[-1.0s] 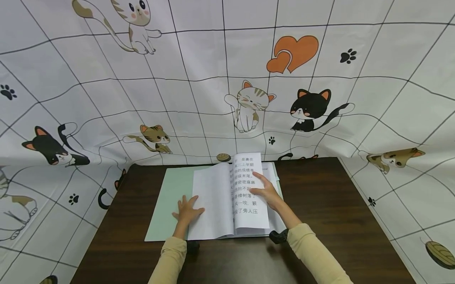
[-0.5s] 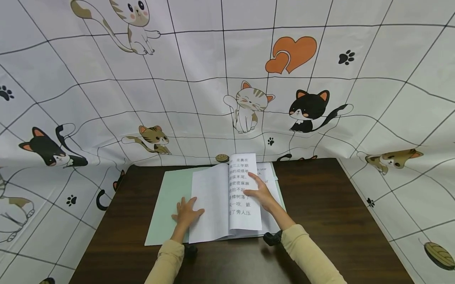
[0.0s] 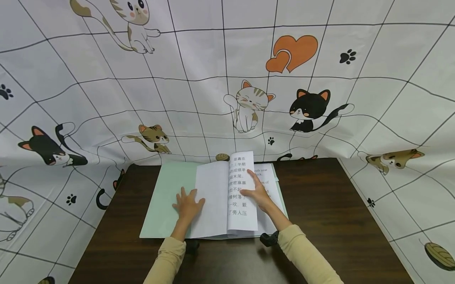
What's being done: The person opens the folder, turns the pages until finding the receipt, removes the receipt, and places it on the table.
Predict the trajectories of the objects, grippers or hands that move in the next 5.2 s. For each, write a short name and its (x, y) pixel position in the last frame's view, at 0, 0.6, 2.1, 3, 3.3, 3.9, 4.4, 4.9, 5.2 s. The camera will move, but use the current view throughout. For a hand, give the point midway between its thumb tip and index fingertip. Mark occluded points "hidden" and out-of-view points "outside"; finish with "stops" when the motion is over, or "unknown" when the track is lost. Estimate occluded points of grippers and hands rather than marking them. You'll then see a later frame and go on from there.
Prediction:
white page with Chinese text: (242, 192) (242, 190) (234, 188) (231, 194) (229, 194) (226, 195) (222, 197) (216, 198) (214, 199)
left hand: (198, 194) (217, 180) (236, 165) (225, 169) (224, 171) (215, 176) (211, 181) (204, 185) (202, 186)
right hand: (242, 179) (243, 175) (233, 182) (225, 190) (224, 190) (232, 187) (239, 186) (250, 183) (257, 181)

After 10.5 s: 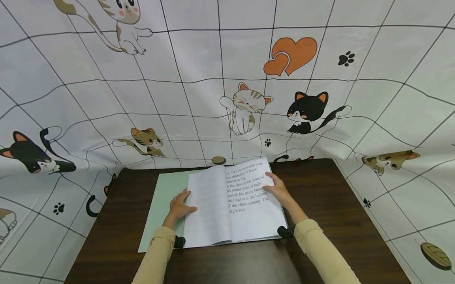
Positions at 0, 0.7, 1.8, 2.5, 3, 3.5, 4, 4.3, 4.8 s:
white page with English text: (252, 199) (251, 198) (249, 197) (244, 195) (240, 195) (236, 195) (235, 195) (233, 196) (230, 197)
left hand: (191, 199) (191, 199) (191, 198) (195, 188) (205, 174) (225, 164) (230, 161) stops
right hand: (262, 179) (260, 178) (253, 179) (244, 180) (237, 182) (233, 185) (232, 186) (231, 187) (229, 190)

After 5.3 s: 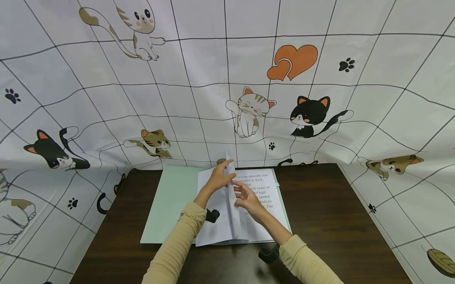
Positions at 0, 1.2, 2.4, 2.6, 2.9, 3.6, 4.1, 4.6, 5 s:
white page with English text: (233, 197) (229, 199) (218, 202) (217, 202) (216, 204) (214, 206) stops
left hand: (232, 166) (222, 174) (204, 183) (203, 184) (201, 186) (200, 189) (201, 192) stops
right hand: (231, 192) (229, 193) (239, 195) (243, 194) (249, 192) (266, 185) (271, 182) stops

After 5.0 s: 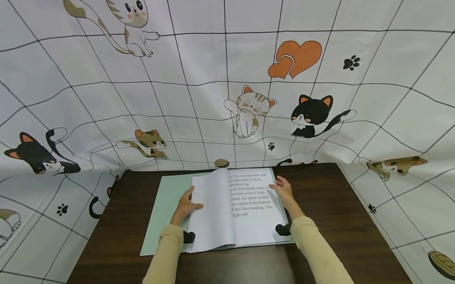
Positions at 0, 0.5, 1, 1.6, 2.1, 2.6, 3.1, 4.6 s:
right hand: (271, 180) (271, 181) (269, 181) (268, 179) (265, 179) (265, 182) (265, 183) (260, 194)

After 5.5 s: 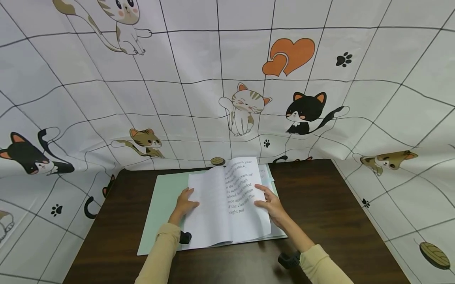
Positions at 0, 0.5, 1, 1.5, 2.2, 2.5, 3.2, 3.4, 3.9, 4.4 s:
white page with English text: (246, 199) (245, 197) (242, 196) (240, 196) (234, 196) (232, 197) (227, 198) stops
left hand: (193, 195) (195, 193) (198, 191) (218, 178) (234, 172) (236, 173) (232, 176) (232, 176) (227, 176) (224, 176)
right hand: (252, 193) (249, 195) (244, 196) (241, 197) (233, 202) (230, 204) (223, 207) stops

